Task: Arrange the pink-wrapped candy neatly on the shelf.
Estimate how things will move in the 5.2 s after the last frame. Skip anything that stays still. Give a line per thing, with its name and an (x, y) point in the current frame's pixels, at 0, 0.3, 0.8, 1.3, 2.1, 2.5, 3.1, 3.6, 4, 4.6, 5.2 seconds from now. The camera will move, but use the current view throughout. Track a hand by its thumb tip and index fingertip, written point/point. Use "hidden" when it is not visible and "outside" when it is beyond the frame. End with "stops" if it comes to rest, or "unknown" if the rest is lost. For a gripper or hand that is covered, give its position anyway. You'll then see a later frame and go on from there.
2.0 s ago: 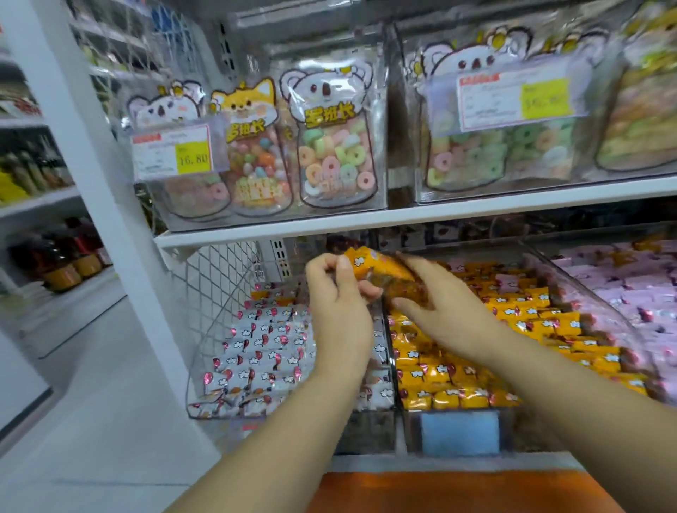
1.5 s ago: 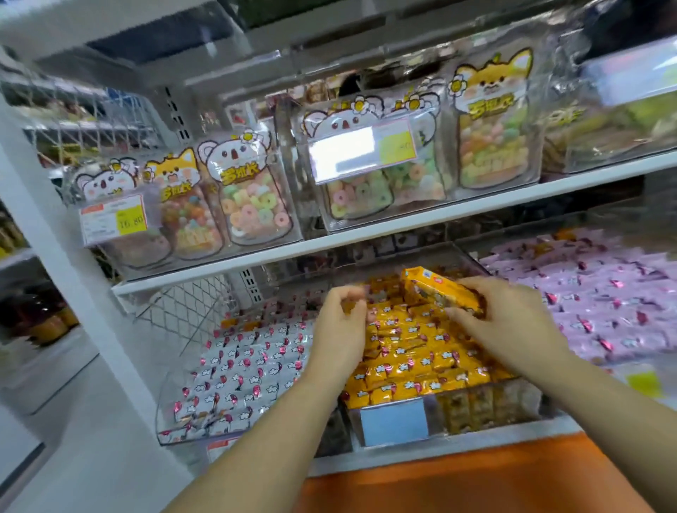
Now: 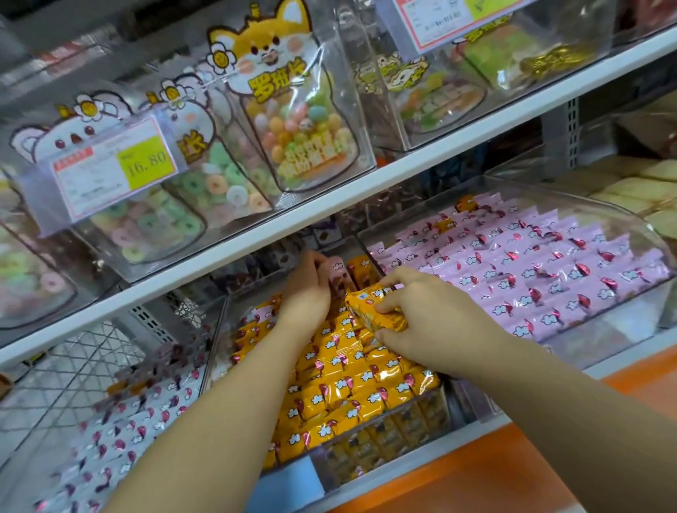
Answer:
yellow-wrapped candy: (373, 309) (370, 310) (360, 306) (360, 307) (360, 309) (359, 306) (340, 301) (323, 278) (345, 277) hidden hidden
pink-wrapped candy: (338, 275) (321, 273) (304, 266) (301, 273) (311, 272) (286, 358) (287, 399) (287, 399) (287, 399) (287, 399) (285, 388)
left hand: (326, 256)/(326, 261) (304, 256)/(304, 257) (275, 242)/(278, 234) (279, 266)/(287, 260) (275, 258)/(281, 256) (255, 298)/(268, 294) (328, 295)/(322, 278) (316, 268)/(296, 248) (340, 272)/(339, 249) (369, 299)/(363, 278) (302, 328)/(295, 299)
right hand: (368, 327)/(367, 304) (365, 321)/(361, 294) (358, 314)/(353, 276) (368, 318)/(353, 273) (366, 317)/(353, 276) (363, 314)/(353, 281) (363, 301)/(345, 276) (387, 305)/(374, 280) (387, 303)/(374, 279) (386, 302)/(372, 280) (375, 349)/(366, 327)

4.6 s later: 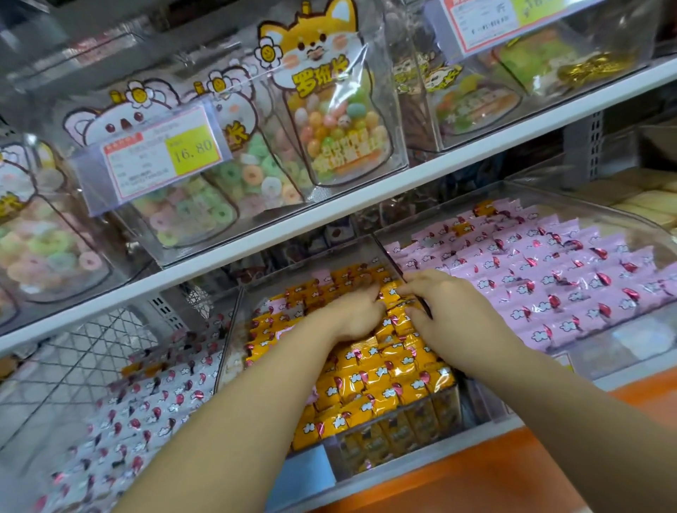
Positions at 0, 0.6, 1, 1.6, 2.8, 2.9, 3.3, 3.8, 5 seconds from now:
pink-wrapped candy: (312, 395) (302, 378) (339, 319) (610, 306) (533, 229) (532, 227) (526, 228) (546, 210) (450, 192)
white-wrapped candy: hidden hidden hidden hidden hidden hidden hidden (467, 231) (487, 285)
left hand: (384, 297)/(378, 276) (320, 321)/(312, 292) (346, 316)/(353, 281) (572, 313)/(594, 302) (423, 235)/(425, 230) (422, 236)/(424, 232) (411, 224)/(415, 221) (415, 197)/(419, 204) (447, 202)/(425, 189)
right hand: (404, 301)/(390, 278) (392, 345)/(383, 323) (435, 342)/(419, 323) (578, 316)/(561, 258) (507, 226)/(534, 220) (504, 226)/(532, 220) (502, 227)/(528, 222) (524, 219)/(541, 199) (502, 233)/(502, 201)

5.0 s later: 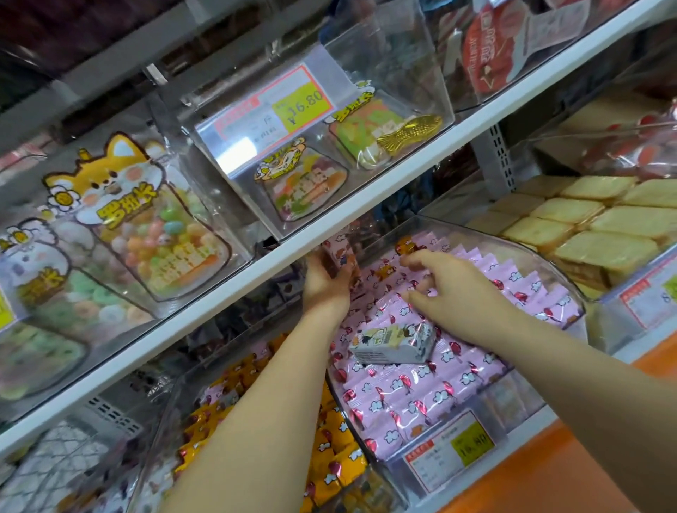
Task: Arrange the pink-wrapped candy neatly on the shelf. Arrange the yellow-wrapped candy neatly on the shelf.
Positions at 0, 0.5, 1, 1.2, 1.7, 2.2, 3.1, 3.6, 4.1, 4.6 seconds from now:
pink-wrapped candy: (341, 254) (345, 261) (352, 281) hidden hidden hidden hidden hidden hidden hidden
white-wrapped candy: (392, 343) (392, 343) (392, 343) (392, 343) (392, 343) (356, 341) outside outside outside outside
left hand: (351, 257)/(333, 246) (349, 274)/(331, 253) (339, 274)/(344, 251) (344, 292)/(355, 277) (343, 289)/(355, 273) (265, 388)/(285, 373) outside outside outside outside/(45, 511)
right hand: (398, 285)/(395, 249) (398, 289)/(394, 258) (398, 292)/(392, 263) (398, 293)/(392, 264) (392, 285)/(385, 281) (357, 360)/(342, 320) outside outside outside outside/(89, 455)

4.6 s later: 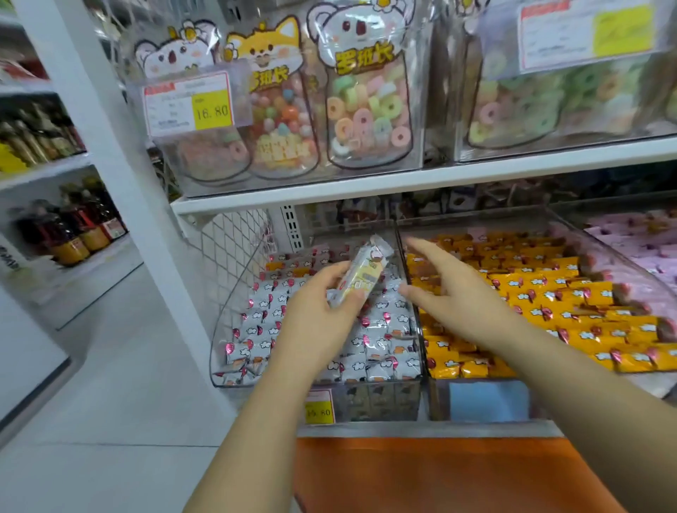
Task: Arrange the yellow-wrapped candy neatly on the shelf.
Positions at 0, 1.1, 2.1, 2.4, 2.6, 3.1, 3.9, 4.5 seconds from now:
white-wrapped candy: (362, 273) (369, 250) hidden hidden hidden hidden hidden hidden
yellow-wrapped candy: (300, 271) (300, 271) (300, 271) (302, 271) (299, 271) (296, 260) (458, 270) (594, 254)
left hand: (363, 285)/(360, 255) (359, 251)/(367, 226) (365, 256)/(376, 243) (292, 263)/(299, 254) (295, 269)/(299, 268) (272, 261)/(277, 251) (403, 236)/(417, 238) (451, 247)/(453, 237)
right hand: (396, 282)/(395, 233) (404, 281)/(397, 259) (405, 279)/(398, 255) (394, 268)/(387, 254) (392, 270)/(385, 256) (392, 271)/(384, 256) (482, 285)/(477, 242) (593, 261)/(600, 243)

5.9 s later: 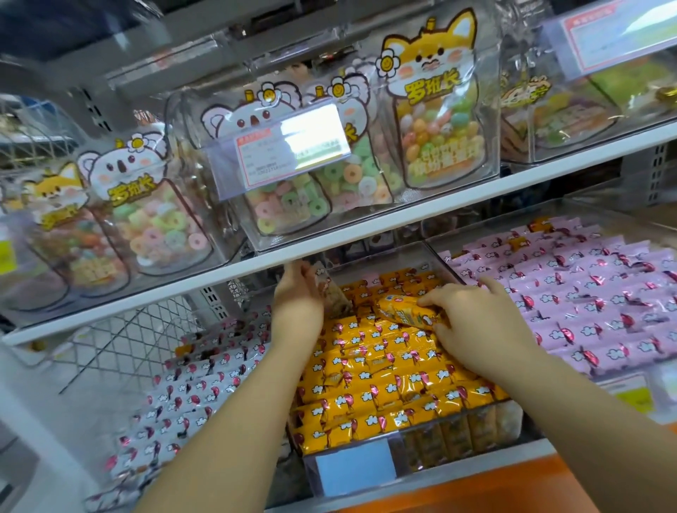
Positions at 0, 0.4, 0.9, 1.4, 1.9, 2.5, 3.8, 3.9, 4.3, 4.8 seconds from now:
yellow-wrapped candy: (408, 311) (335, 332) (270, 356) (250, 351) (322, 295) (344, 295) hidden hidden hidden hidden
white-wrapped candy: (330, 290) (235, 323) (186, 370) (204, 371) (204, 371) (204, 371) (204, 371) (204, 371) (198, 376) (187, 384)
left hand: (305, 272)/(311, 273) (224, 321)/(230, 325) (218, 377)/(222, 376) (267, 333)/(253, 313) (314, 288)/(307, 267) (334, 297)/(340, 289) (211, 401)/(223, 378) (201, 417)/(212, 397) (159, 432)/(170, 406) (129, 399)/(128, 381)
right hand: (429, 309)/(409, 284) (362, 331)/(358, 296) (327, 345)/(319, 319) (329, 348)/(324, 316) (372, 356)/(385, 324) (375, 357)/(385, 329) (276, 419)/(270, 410) (242, 448)/(240, 439) (189, 401)/(190, 360) (192, 389)/(184, 388)

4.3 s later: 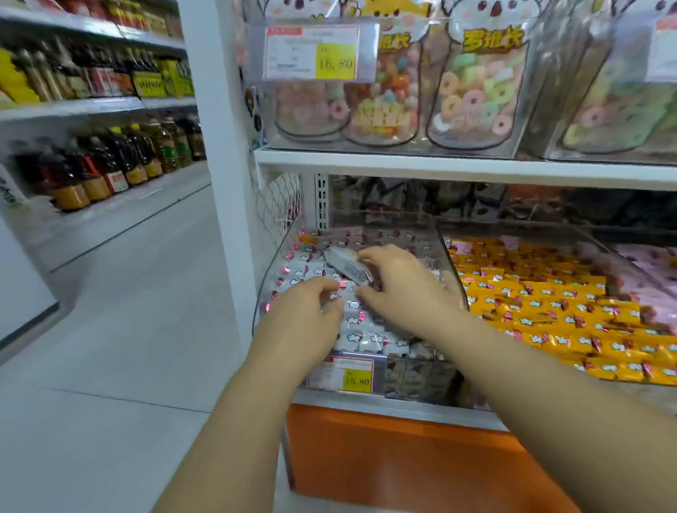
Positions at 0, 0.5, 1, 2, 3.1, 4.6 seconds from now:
white-wrapped candy: (348, 265) (359, 266) (373, 259) (342, 239) hidden hidden
yellow-wrapped candy: (308, 239) (308, 239) (308, 239) (308, 239) (305, 239) (475, 278)
left hand: (339, 296)/(340, 279) (339, 255)/(311, 242) (354, 250)/(340, 241) (318, 288)/(319, 264) (310, 285)/(313, 264) (436, 292)/(457, 258)
right hand: (355, 281)/(356, 246) (389, 269)/(374, 266) (390, 260)/(389, 244) (334, 246)/(333, 222) (309, 235)/(311, 238) (472, 292)/(478, 265)

